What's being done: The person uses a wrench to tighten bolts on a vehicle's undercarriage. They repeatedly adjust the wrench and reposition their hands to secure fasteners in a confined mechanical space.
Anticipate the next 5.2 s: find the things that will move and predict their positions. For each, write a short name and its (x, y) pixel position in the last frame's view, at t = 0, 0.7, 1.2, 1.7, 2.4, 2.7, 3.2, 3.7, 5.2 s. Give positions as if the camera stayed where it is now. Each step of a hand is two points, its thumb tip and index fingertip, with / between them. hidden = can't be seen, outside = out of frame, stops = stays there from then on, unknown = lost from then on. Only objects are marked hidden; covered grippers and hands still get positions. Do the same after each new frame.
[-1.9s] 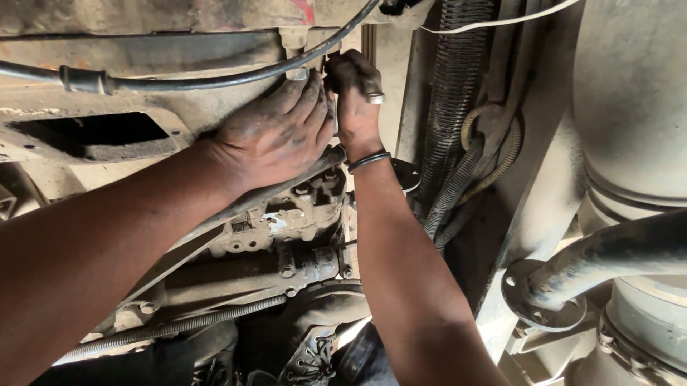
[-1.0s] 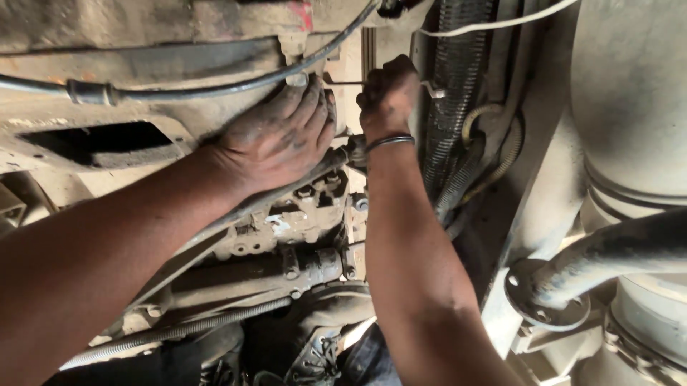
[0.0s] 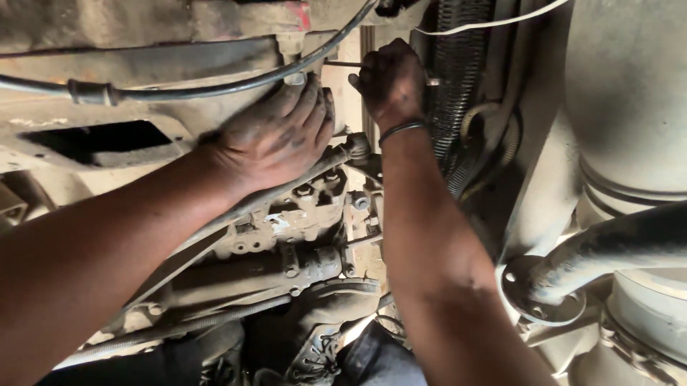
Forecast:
metal offset ring wrench: (380, 70) (366, 78) (356, 79) (383, 76) (352, 82) (378, 68) (375, 73) (348, 79) (348, 78)
right hand: (389, 46)/(393, 63) (369, 56)/(357, 65) (341, 64)/(339, 74) (389, 45)/(385, 60) (345, 64)/(336, 79) (382, 48)/(372, 53) (373, 54)/(364, 61) (339, 65)/(332, 74) (331, 73)/(331, 75)

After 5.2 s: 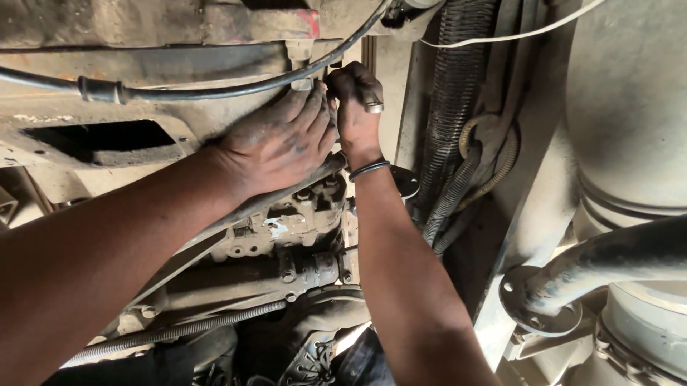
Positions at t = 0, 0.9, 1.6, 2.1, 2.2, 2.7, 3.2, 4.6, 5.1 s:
metal offset ring wrench: (350, 87) (351, 88) (389, 95) (351, 89) (354, 87) (355, 87) (386, 88) (383, 83) (366, 88)
left hand: (319, 140)/(316, 103) (321, 138)/(318, 101) (328, 139)/(307, 106) (325, 134)/(312, 95) (324, 134)/(315, 93) (322, 140)/(324, 101) (325, 141)/(317, 102) (326, 144)/(299, 110) (325, 137)/(311, 102)
right hand: (334, 82)/(334, 84) (346, 77)/(336, 79) (397, 69)/(397, 83) (352, 71)/(340, 80) (349, 73)/(338, 82) (345, 77)/(346, 79) (400, 57)/(395, 67) (396, 69)/(388, 80) (366, 70)/(354, 76)

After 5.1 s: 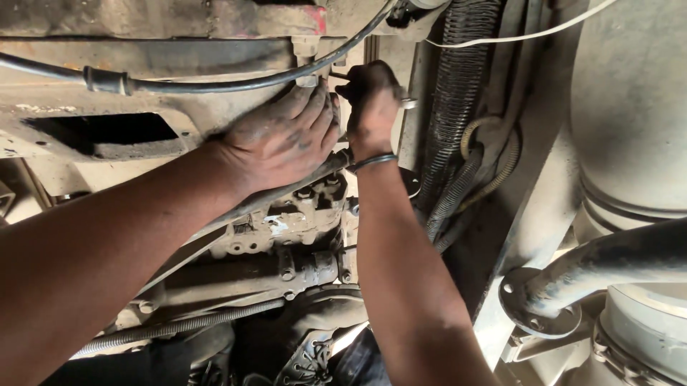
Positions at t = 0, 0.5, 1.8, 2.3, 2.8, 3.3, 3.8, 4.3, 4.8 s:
metal offset ring wrench: (369, 87) (355, 88) (355, 86) (392, 83) (373, 93) (356, 85) (388, 83) (371, 88) (362, 87)
right hand: (370, 69)/(357, 75) (348, 76)/(338, 81) (347, 74)/(337, 80) (406, 61)/(396, 70) (378, 72)/(372, 82) (349, 71)/(338, 79) (402, 66)/(387, 68) (373, 66)/(362, 76) (357, 66)/(354, 82)

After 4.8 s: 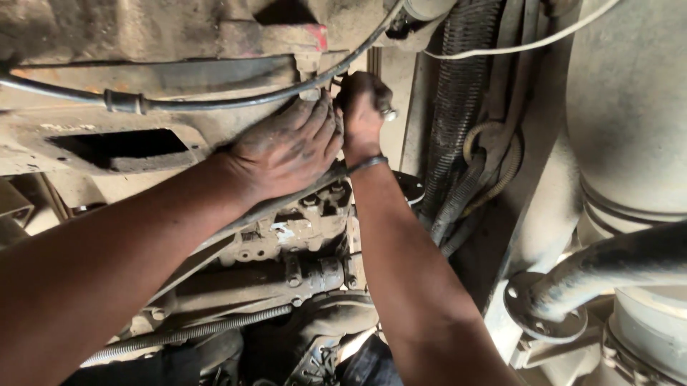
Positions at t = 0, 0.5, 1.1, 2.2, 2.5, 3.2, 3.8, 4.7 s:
metal offset ring wrench: (362, 94) (388, 91) (358, 93) (363, 95) (360, 97) (367, 100) (370, 97) (379, 97)
left hand: (329, 145)/(327, 107) (328, 141)/(318, 103) (325, 143)/(324, 105) (326, 127)/(316, 92) (324, 140)/(322, 103) (408, 129)/(400, 101) (409, 120)/(396, 121) (419, 103)/(408, 113)
right hand: (356, 74)/(354, 90) (398, 70)/(392, 79) (352, 77)/(342, 92) (359, 78)/(349, 86) (349, 82)/(339, 89) (377, 105)/(347, 93) (314, 183)/(326, 156) (313, 192)/(321, 166)

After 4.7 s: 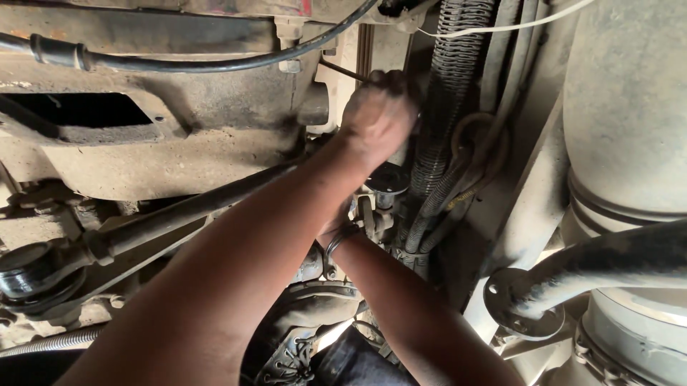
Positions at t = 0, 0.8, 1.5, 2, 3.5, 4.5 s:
metal offset ring wrench: (368, 81) (358, 64) (358, 72) (358, 77) hidden hidden
left hand: (410, 90)/(398, 100) (379, 86)/(356, 85) (358, 78)/(341, 71) (361, 98)/(352, 95) (401, 71)/(384, 83) (346, 88)/(349, 62)
right hand: (294, 177)/(303, 150) (302, 165)/(317, 135) (307, 160)/(313, 144) (301, 165)/(316, 135) stops

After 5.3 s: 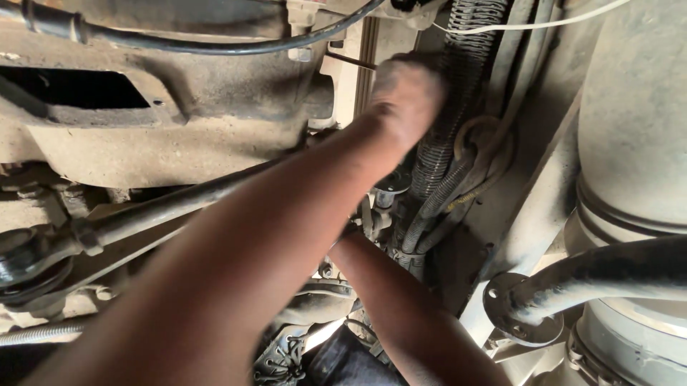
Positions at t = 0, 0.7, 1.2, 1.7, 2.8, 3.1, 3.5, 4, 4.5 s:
metal offset ring wrench: (378, 70) (379, 77) (376, 72) (373, 72) (361, 68) (358, 66) (383, 60) (375, 74) (375, 69)
left hand: (415, 100)/(405, 106) (386, 105)/(381, 101) (403, 104)/(393, 111) (382, 71)/(385, 61) (342, 101)/(346, 75) (350, 84)/(351, 70) (413, 77)/(418, 56) (410, 96)/(403, 85) (410, 85)/(400, 81)
right hand: (281, 187)/(301, 154) (283, 189)/(299, 159) (291, 184)/(303, 157) (300, 181)/(319, 152) (306, 158)/(319, 133) (306, 160)/(320, 133) (290, 180)/(302, 149) (295, 176)/(307, 148) (295, 168)/(313, 138)

